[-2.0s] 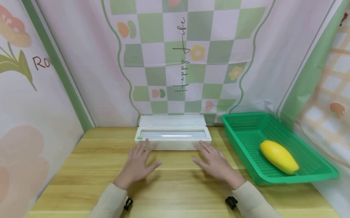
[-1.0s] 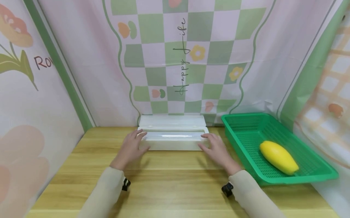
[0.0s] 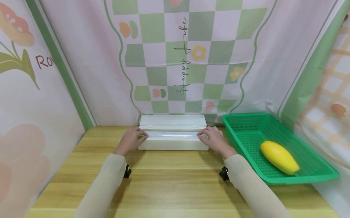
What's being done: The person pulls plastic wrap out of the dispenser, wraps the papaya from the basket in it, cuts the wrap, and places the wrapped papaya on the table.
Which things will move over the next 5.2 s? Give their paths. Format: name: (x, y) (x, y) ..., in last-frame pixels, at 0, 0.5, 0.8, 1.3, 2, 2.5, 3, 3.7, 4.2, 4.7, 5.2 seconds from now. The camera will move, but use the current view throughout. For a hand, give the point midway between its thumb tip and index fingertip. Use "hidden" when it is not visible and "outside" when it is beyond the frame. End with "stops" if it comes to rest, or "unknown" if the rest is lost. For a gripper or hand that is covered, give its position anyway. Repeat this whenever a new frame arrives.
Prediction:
clear plastic wrap sheet: (173, 136) (173, 136) (173, 135) (173, 135) (173, 133) (173, 132) (174, 131) (174, 127) (174, 125) (174, 123) (175, 120)
left hand: (155, 138) (155, 136) (156, 135) (155, 135) (155, 133) (155, 131) (154, 127) (153, 121) (152, 116) (151, 111) (150, 106)
right hand: (205, 136) (206, 135) (208, 135) (207, 136) (206, 134) (207, 131) (208, 127) (209, 121) (211, 117) (212, 113) (214, 108)

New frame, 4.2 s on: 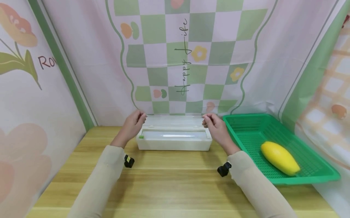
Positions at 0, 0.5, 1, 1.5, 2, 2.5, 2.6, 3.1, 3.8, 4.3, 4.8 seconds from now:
clear plastic wrap sheet: (174, 125) (175, 123) (175, 120) (175, 118) (175, 115) (176, 113) (175, 113) (175, 110) (176, 108) (176, 111) (178, 120)
left hand: (153, 116) (152, 111) (151, 106) (150, 102) (148, 96) (147, 92) (147, 91) (145, 86) (144, 84) (143, 93) (143, 107)
right hand: (211, 118) (213, 113) (215, 109) (217, 104) (219, 99) (220, 94) (221, 93) (223, 87) (225, 85) (228, 94) (229, 108)

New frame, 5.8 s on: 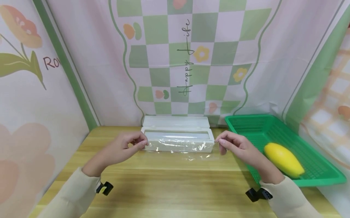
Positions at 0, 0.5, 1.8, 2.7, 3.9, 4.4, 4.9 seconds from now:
clear plastic wrap sheet: (180, 146) (178, 155) (179, 175) (177, 178) stops
left hand: (154, 146) (153, 160) (154, 200) (152, 182) (152, 180) unknown
right hand: (226, 143) (224, 163) (222, 204) (221, 204) (239, 153) (264, 131) (273, 132)

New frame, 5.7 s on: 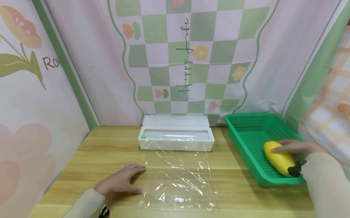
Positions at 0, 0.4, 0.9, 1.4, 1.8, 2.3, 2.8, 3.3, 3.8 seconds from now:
yellow papaya: (280, 158) (279, 157) (275, 152) (268, 140) (258, 133) (236, 133) (213, 144) (197, 158) (182, 172)
right hand: (284, 147) (282, 147) (279, 142) (269, 130) (258, 124) (237, 126) (215, 139) (198, 154) (183, 169)

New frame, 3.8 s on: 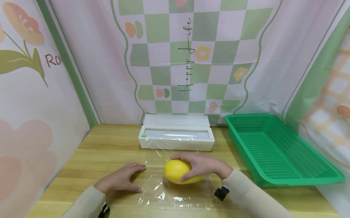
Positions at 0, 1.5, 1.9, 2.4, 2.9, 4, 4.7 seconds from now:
yellow papaya: (182, 171) (177, 177) stops
clear plastic wrap sheet: (176, 183) (176, 183) (176, 183) (176, 183) (176, 183) (178, 175) (178, 167)
left hand: (152, 178) (152, 178) (151, 178) (151, 176) (156, 192) (151, 202) (152, 185)
right hand: (183, 168) (182, 174) (189, 173) (207, 178) (215, 189) (219, 203) (217, 186)

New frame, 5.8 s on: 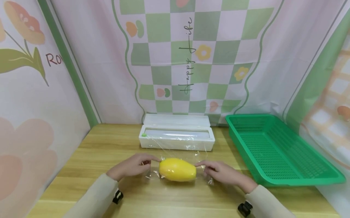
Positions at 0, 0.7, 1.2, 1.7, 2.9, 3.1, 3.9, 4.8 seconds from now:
yellow papaya: (178, 170) (177, 162) (177, 161) (178, 161) (177, 165) (176, 163) (177, 157) (177, 151)
clear plastic wrap sheet: (178, 163) (177, 158) (177, 157) (178, 157) (177, 158) (177, 158) (177, 154) (177, 150)
left hand: (163, 163) (166, 156) (167, 154) (168, 154) (172, 164) (173, 163) (172, 158) (171, 153)
right hand: (208, 168) (206, 161) (205, 161) (197, 158) (192, 165) (192, 164) (193, 158) (194, 151)

